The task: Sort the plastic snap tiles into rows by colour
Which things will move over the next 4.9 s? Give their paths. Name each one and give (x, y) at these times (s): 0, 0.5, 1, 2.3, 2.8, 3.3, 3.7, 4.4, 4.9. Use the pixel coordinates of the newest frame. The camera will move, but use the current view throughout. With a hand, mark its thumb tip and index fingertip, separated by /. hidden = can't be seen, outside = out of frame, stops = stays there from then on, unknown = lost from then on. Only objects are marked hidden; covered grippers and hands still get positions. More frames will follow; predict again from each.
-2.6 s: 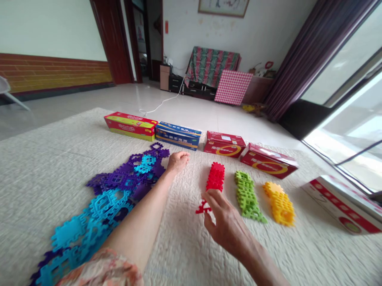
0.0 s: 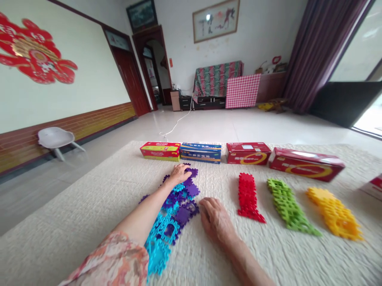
small bunch of cyan tiles: (179, 187) (178, 186) (174, 183) (210, 188) stops
large bunch of cyan tiles: (166, 226) (166, 226) (166, 226) (166, 226) (166, 226) (166, 226) (160, 222) (172, 215) (172, 214)
left hand: (189, 173)/(190, 168) (181, 190)/(184, 179) (173, 185)/(178, 181) (190, 195)/(196, 186) (164, 193)/(168, 187) (140, 206)/(146, 203) (151, 213)/(153, 207) (165, 216)/(167, 202) (163, 215)/(168, 199)
right hand: (204, 211)/(198, 207) (205, 211)/(200, 210) (208, 214)/(202, 211) (213, 194)/(212, 188) (213, 200)/(214, 190) (140, 276)/(141, 247) outside/(138, 249) (166, 251)/(159, 229) (172, 235)/(182, 210)

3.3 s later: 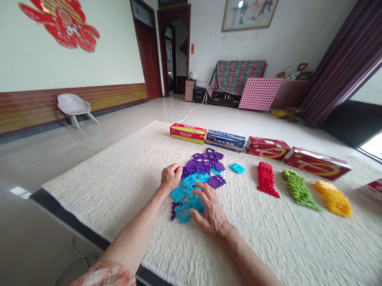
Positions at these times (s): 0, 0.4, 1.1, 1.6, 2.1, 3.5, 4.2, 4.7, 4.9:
large bunch of cyan tiles: (192, 184) (197, 183) (206, 180) (207, 179) (219, 174) (240, 170) stops
left hand: (182, 169)/(184, 169) (189, 176)/(187, 174) (200, 181)/(201, 171) (202, 178)/(202, 169) (217, 175)/(218, 169) (196, 161)/(198, 158) (204, 175)/(204, 170) (203, 173)/(208, 161) (205, 174)/(211, 160)
right hand: (193, 209)/(192, 192) (185, 219)/(185, 196) (204, 201)/(201, 185) (209, 192)/(218, 177) (220, 176)/(221, 171) (216, 165)/(214, 161) (214, 170)/(215, 165) (213, 172)/(211, 161) (213, 175)/(209, 163)

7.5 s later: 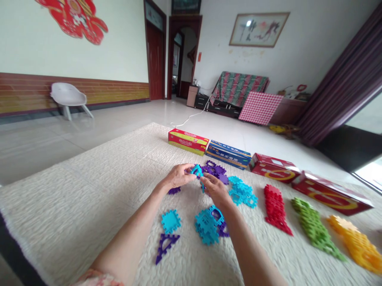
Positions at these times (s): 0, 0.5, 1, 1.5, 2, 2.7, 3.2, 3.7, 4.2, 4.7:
bunch of cyan triangular tiles: (198, 174) (214, 183) (238, 193) (241, 196) (239, 189) (238, 188) (238, 188) (238, 188) (238, 188) hidden
thick stack of cyan tiles: (208, 225) (208, 225) (208, 225) (208, 225) (208, 225) (208, 225) (195, 212) (194, 204) (214, 190) (259, 208)
left hand: (195, 177)/(196, 167) (213, 191)/(216, 181) (203, 181)/(206, 176) (201, 182)/(206, 177) (200, 181)/(204, 177) (192, 204)/(198, 195) (173, 215)/(180, 211) (189, 199)/(195, 195) (210, 183)/(213, 179) (241, 214)/(242, 204)
right hand: (202, 176)/(201, 175) (214, 179)/(213, 181) (244, 201)/(238, 193) (250, 204)/(243, 198) (251, 195)/(246, 187) (208, 237)/(210, 207) (198, 220)/(200, 200) (204, 207)/(197, 195) (213, 200)/(218, 177) (252, 207)/(261, 196)

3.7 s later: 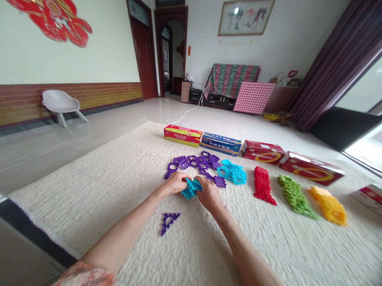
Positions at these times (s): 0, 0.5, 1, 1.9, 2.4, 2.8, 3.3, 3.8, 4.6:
large bunch of cyan tiles: (234, 172) (234, 172) (234, 172) (234, 172) (240, 174) (241, 178) (241, 181) (230, 177) (235, 180)
thick stack of cyan tiles: (191, 188) (208, 174) (247, 185) (245, 185) (249, 185) (254, 186) (255, 187) (236, 181) (241, 197)
purple triangular snap tile: (219, 208) (219, 208) (219, 208) (204, 189) hidden hidden hidden hidden hidden
left hand: (187, 185)/(192, 181) (204, 169)/(206, 166) (232, 191)/(233, 184) (209, 193)/(211, 188) (233, 165)/(236, 165) (243, 167)/(239, 166) (239, 167)/(236, 173) (226, 154)/(229, 159) (227, 161)/(228, 157)
right hand: (199, 190)/(193, 181) (206, 182)/(210, 163) (240, 185)/(248, 175) (240, 187)/(248, 176) (242, 186)/(251, 177) (246, 185)/(255, 178) (247, 185)/(257, 178) (235, 180)/(239, 167) (242, 182)/(240, 175)

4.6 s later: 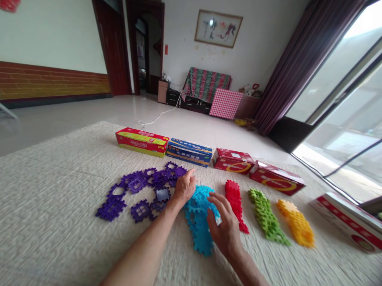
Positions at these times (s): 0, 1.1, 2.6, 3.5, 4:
large bunch of cyan tiles: (201, 208) (213, 210) (205, 216) stops
cyan square cut-out tile: hidden hidden (211, 204) (211, 181) (211, 182)
left hand: (194, 176)/(196, 170) (208, 193)/(212, 190) (199, 178)/(203, 178) (199, 180)/(204, 178) (200, 181)/(205, 180)
right hand: (210, 209)/(207, 199) (224, 190)/(220, 186) (210, 211)/(205, 200) (215, 187)/(208, 178) (213, 201)/(209, 199)

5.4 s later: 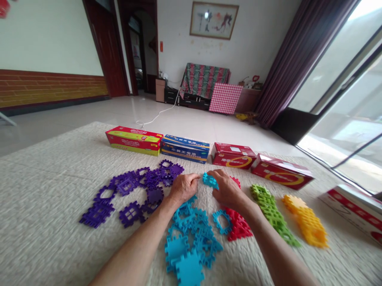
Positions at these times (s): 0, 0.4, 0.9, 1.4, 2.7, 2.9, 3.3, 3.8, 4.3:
cyan tile with round hole: (222, 222) (222, 222) (218, 223) (216, 219) (213, 200) (214, 187) (210, 176) stops
left hand: (196, 179)/(201, 178) (196, 180)/(201, 178) (196, 179)/(201, 178) (196, 179)/(201, 178) (196, 180)/(201, 179) (196, 180)/(201, 179) (196, 180)/(201, 178) (199, 179)/(205, 176) (172, 176)/(175, 167)
right hand: (218, 190)/(206, 175) (221, 192)/(210, 184) (223, 232)/(212, 217) (220, 225)/(207, 213) (216, 208)/(211, 201) (218, 194)/(210, 186) (215, 182)/(209, 172) (208, 214)/(207, 198) (199, 232)/(198, 215)

